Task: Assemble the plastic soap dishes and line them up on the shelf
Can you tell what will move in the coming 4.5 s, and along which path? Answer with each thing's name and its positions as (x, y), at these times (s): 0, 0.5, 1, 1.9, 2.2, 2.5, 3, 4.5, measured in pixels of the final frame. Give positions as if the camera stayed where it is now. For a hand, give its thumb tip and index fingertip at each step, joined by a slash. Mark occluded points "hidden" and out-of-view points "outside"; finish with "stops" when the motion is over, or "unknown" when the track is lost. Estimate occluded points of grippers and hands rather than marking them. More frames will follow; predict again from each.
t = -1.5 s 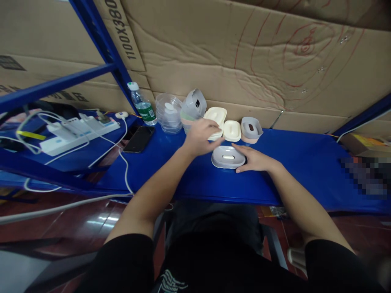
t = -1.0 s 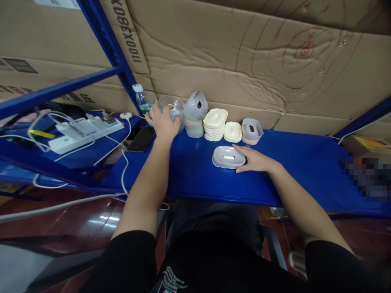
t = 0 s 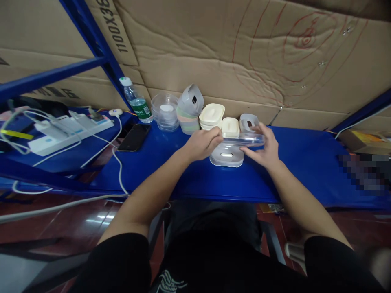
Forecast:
gray soap dish with cream base: (227, 156) (227, 156) (226, 155) (226, 155) (231, 159) (249, 158) hidden (299, 135)
clear plastic lid: (241, 141) (233, 147) (226, 151) (226, 150) (231, 153) (250, 153) hidden (300, 133)
gray slotted soap tray: (249, 124) (249, 124) (249, 124) (249, 124) (249, 124) (249, 124) (249, 124) (234, 148)
left hand: (223, 134)/(218, 140) (225, 138)/(222, 138) (221, 147)/(215, 149) (220, 144)/(215, 151) (223, 145)/(216, 150) (225, 151)/(221, 145) (224, 155)/(221, 146) (235, 162)/(234, 129)
right hand: (238, 150)/(259, 115) (233, 161)/(238, 133) (229, 166)/(230, 138) (227, 168)/(223, 139) (235, 164)/(228, 143) (258, 162)/(247, 145) unknown

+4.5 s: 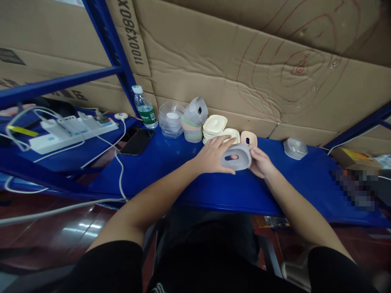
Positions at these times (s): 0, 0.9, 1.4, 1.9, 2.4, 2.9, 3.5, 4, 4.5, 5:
gray slotted soap tray: (236, 158) (213, 165) (208, 156) (203, 147) (218, 170) (222, 166) (218, 164) stops
cream soap dish base: (232, 135) (233, 137) (229, 151) (209, 172) (207, 182) (215, 176) (215, 173) (217, 171) stops
left hand: (236, 171)/(236, 140) (218, 155)/(217, 155) unknown
right hand: (250, 150)/(248, 154) (233, 151)/(231, 148) (240, 168)/(239, 164) (227, 171)/(219, 173) (239, 155)/(234, 154) (232, 160)/(229, 154) (228, 176)/(224, 154) (229, 172)/(224, 153) stops

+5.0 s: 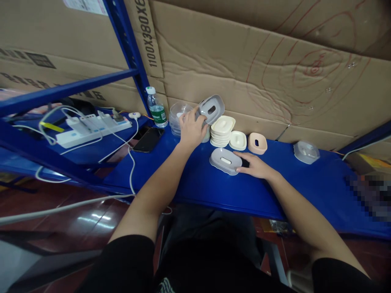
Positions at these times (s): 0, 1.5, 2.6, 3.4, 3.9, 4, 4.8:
gray slotted soap tray: (211, 110) (235, 149) (229, 156) (251, 133) (244, 138) stops
clear plastic lid: (178, 114) (178, 114) (178, 114) (178, 114) (178, 114) (181, 116) (204, 102)
left hand: (207, 126)/(207, 118) (229, 143)/(224, 142) (222, 147)/(213, 153) (221, 134)/(215, 142) (194, 118)/(193, 113) (189, 120)/(186, 113) (186, 108)/(192, 114)
right hand: (235, 171)/(232, 152) (242, 156)/(245, 162) (235, 171)/(236, 147) (250, 148)/(263, 132) unknown

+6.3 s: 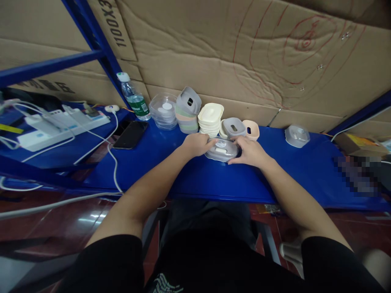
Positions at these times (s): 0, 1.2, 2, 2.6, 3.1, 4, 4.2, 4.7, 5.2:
gray slotted soap tray: (222, 151) (262, 155) (277, 133) (287, 136) stops
clear plastic lid: (222, 146) (263, 151) (278, 130) (287, 133) stops
cream soap dish base: (211, 112) (211, 112) (211, 112) (211, 112) (211, 112) (224, 114) (235, 133) (224, 154) (221, 158)
left hand: (216, 140)/(206, 146) (224, 157)/(219, 151) (223, 159)/(220, 150) (221, 157)/(218, 148) (220, 149)/(219, 137) (209, 127)/(205, 124) (214, 132)/(213, 128) (210, 147)/(214, 142) (211, 149)/(210, 148)
right hand: (227, 164)/(229, 143) (261, 164)/(262, 150) (269, 131)/(275, 123) (249, 135)/(248, 126) (246, 140)/(248, 132) (256, 130)/(261, 116) (250, 137)/(250, 122) (243, 135)/(246, 124) (232, 142)/(235, 130)

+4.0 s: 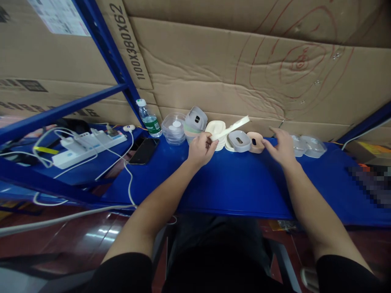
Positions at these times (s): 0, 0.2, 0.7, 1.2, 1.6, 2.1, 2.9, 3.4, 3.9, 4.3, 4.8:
gray slotted soap tray: (239, 140) (239, 140) (239, 140) (238, 140) (250, 131) (227, 163) (223, 167) (228, 163) stops
cream soap dish base: (229, 129) (241, 147) (231, 166) (228, 170) (225, 167) (226, 175) (223, 177) (230, 172) (226, 172) stops
left hand: (215, 141)/(212, 139) (221, 146)/(219, 142) (217, 160)/(220, 155) (218, 161)/(217, 161) (212, 155)/(213, 154) (219, 156)/(213, 162) (221, 172)/(221, 160) (223, 177)/(228, 156) (191, 123)/(189, 123) (183, 131)/(182, 130) (176, 123)/(176, 123)
right hand: (261, 142)/(265, 129) (255, 150)/(254, 135) (248, 147)/(251, 136) (238, 154)/(240, 142) (253, 145)/(258, 140) (240, 178)/(241, 169) (238, 175)/(228, 162) (236, 175)/(233, 162) (236, 174)/(233, 162) (236, 173)/(231, 159) (236, 173)/(231, 158)

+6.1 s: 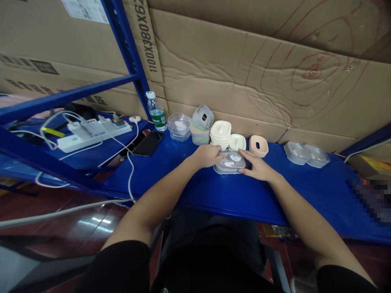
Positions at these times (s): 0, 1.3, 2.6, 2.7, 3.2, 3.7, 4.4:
gray slotted soap tray: (230, 164) (253, 168) (283, 158) (282, 157) (283, 150) stops
clear plastic lid: (232, 160) (255, 164) (283, 154) (282, 153) (283, 147) stops
cream soap dish base: (237, 142) (237, 142) (237, 142) (237, 142) (237, 142) (243, 156) (247, 162)
left hand: (226, 154)/(219, 155) (227, 160)/(221, 159) (226, 166)/(221, 157) (226, 165)/(222, 157) (226, 164)/(221, 156) (225, 164)/(221, 157) (237, 179)/(243, 168)
right hand: (238, 171)/(236, 149) (258, 174)/(252, 157) (282, 149)/(285, 149) (274, 152)/(277, 150) (260, 154)/(260, 146) (242, 162)/(242, 149) (253, 155)/(254, 153)

